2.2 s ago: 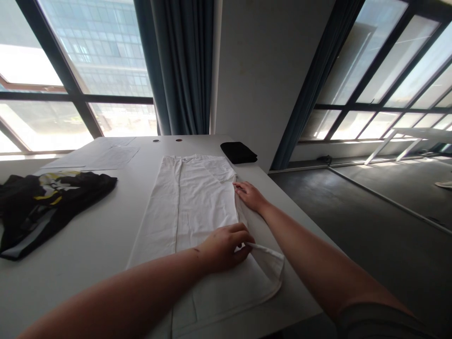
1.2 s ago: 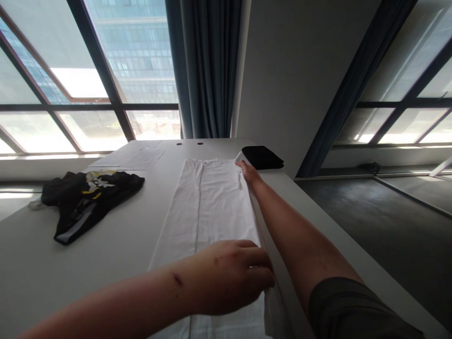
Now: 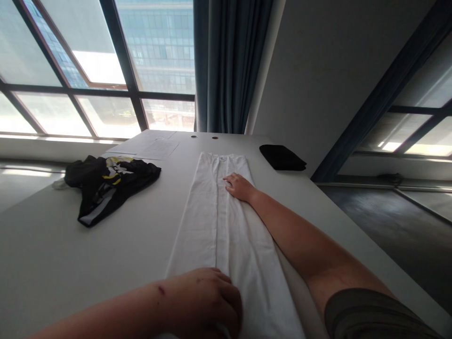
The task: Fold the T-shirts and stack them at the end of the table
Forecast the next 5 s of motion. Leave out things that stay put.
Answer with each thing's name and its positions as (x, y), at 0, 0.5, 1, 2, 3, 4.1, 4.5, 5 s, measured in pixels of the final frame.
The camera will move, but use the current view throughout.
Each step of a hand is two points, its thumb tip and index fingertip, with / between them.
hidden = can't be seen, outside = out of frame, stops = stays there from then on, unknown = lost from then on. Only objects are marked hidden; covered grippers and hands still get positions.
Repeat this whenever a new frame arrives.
white T-shirt: (222, 222) (222, 226) (219, 228) (221, 224) (220, 224) (225, 241) (225, 245) (228, 245)
left hand: outside outside outside/(230, 332) (222, 292)/(225, 258) (198, 329)/(208, 269) outside outside outside
right hand: (226, 187)/(222, 179) (225, 217)/(220, 203) (245, 295)/(244, 289) (259, 277)/(240, 270) (247, 238)/(240, 229) outside outside outside

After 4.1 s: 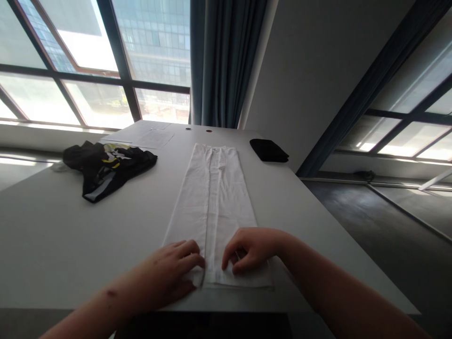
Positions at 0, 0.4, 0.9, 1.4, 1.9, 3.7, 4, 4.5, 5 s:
white T-shirt: (215, 207) (214, 209) (217, 209) (217, 208) (216, 207) (220, 207) (219, 189) (216, 188) (216, 187)
left hand: (187, 283)/(202, 273) (191, 273)/(193, 272) (192, 285)/(198, 276) (201, 283)/(197, 288) (200, 278)/(201, 280) (179, 229)/(187, 228) (194, 183)/(192, 186) (189, 189)/(188, 175) (206, 186)/(204, 182)
right hand: (235, 275)/(223, 271) (232, 297)/(232, 279) (238, 292)/(236, 291) (227, 295)/(235, 287) (238, 294)/(227, 286) (262, 235)/(253, 234) (253, 193)/(246, 192) (245, 196)/(245, 186) (241, 187)/(240, 186)

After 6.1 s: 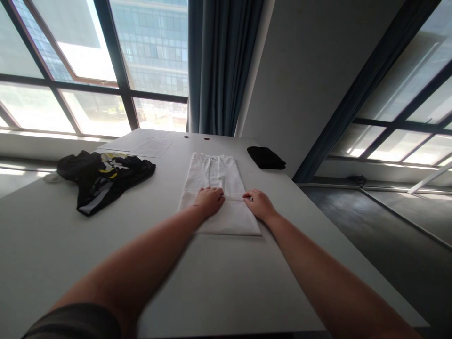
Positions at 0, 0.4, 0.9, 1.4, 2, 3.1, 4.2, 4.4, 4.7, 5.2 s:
white T-shirt: (218, 196) (218, 196) (216, 195) (217, 195) (216, 195) (216, 194) (214, 187) (214, 188) (215, 192) (214, 193)
left hand: (223, 198)/(222, 197) (214, 200)/(210, 191) (203, 196)/(203, 195) (203, 195)/(206, 195) (204, 191)/(206, 191) (197, 233)/(214, 220) (187, 211)/(193, 205) (185, 217)/(193, 209) (180, 221)/(192, 208) (183, 212)/(191, 203)
right hand: (246, 199)/(243, 199) (247, 199)/(245, 200) (245, 200)/(243, 199) (241, 200)/(237, 196) (230, 213)/(223, 201) (237, 231)/(214, 219) (249, 203)/(248, 207) (249, 204)/(249, 208) (253, 226)/(238, 212) (247, 225)/(236, 207)

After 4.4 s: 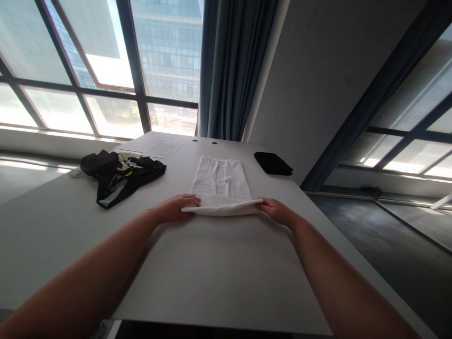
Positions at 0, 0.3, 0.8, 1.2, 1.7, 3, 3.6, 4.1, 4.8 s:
white T-shirt: (222, 189) (222, 193) (221, 194) (223, 193) (223, 193) (221, 212) stops
left hand: (193, 215)/(200, 208) (188, 218)/(199, 207) (191, 210)/(198, 202) (191, 210)/(199, 200) (189, 210)/(200, 201) (188, 205)/(191, 203) (189, 204)/(191, 203) (189, 205)/(189, 205) (186, 207)/(187, 207)
right hand: (255, 206)/(254, 210) (258, 227)/(243, 214) (252, 226)/(241, 209) (252, 226)/(242, 209) (254, 225)/(247, 216) (253, 218)/(254, 218) (253, 216)/(252, 216) (253, 215)/(252, 215) (254, 219)/(251, 219)

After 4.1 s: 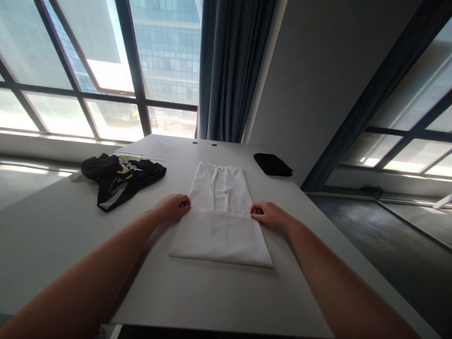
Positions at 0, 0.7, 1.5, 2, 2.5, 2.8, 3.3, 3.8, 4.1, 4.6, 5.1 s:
white T-shirt: (221, 215) (220, 217) (220, 249) (220, 246) (219, 247) (219, 246) (220, 242) (221, 249) (220, 253) stops
left hand: (189, 207)/(189, 207) (186, 209)/(187, 209) (188, 206)/(186, 206) (194, 190)/(195, 186) (198, 182)/(199, 177) (199, 181)/(200, 171) (197, 170)/(196, 167) (188, 200)/(188, 193) (179, 219)/(187, 219) (185, 207)/(186, 203) (186, 208)/(185, 205)
right hand: (252, 216)/(252, 216) (254, 220)/(251, 220) (248, 214)/(250, 216) (243, 195)/(240, 191) (237, 184)/(237, 179) (240, 183)/(239, 175) (243, 176)/(243, 171) (253, 205)/(252, 194) (262, 222)/(256, 226) (254, 219)/(254, 219) (253, 223)/(255, 222)

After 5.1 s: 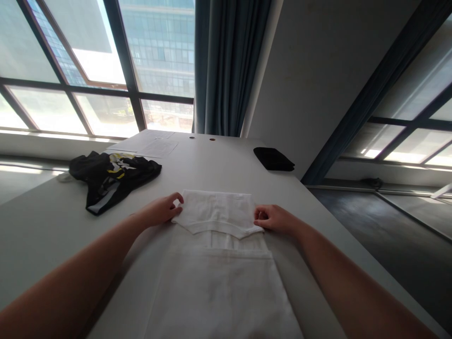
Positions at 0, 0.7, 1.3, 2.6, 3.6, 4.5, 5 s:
white T-shirt: (219, 258) (219, 258) (219, 258) (218, 232) (217, 203) (218, 201) (215, 224)
left hand: (182, 209)/(182, 205) (186, 210)/(184, 206) (182, 218)/(180, 212) (207, 301)/(207, 268) (182, 217)/(185, 212) (186, 209)/(191, 206) (183, 231)/(184, 233)
right hand: (255, 224)/(257, 223) (255, 220)/(259, 217) (257, 229)/(258, 224) (245, 300)/(236, 274) (252, 223)/(251, 226) (253, 211)/(257, 216) (257, 230)/(253, 232)

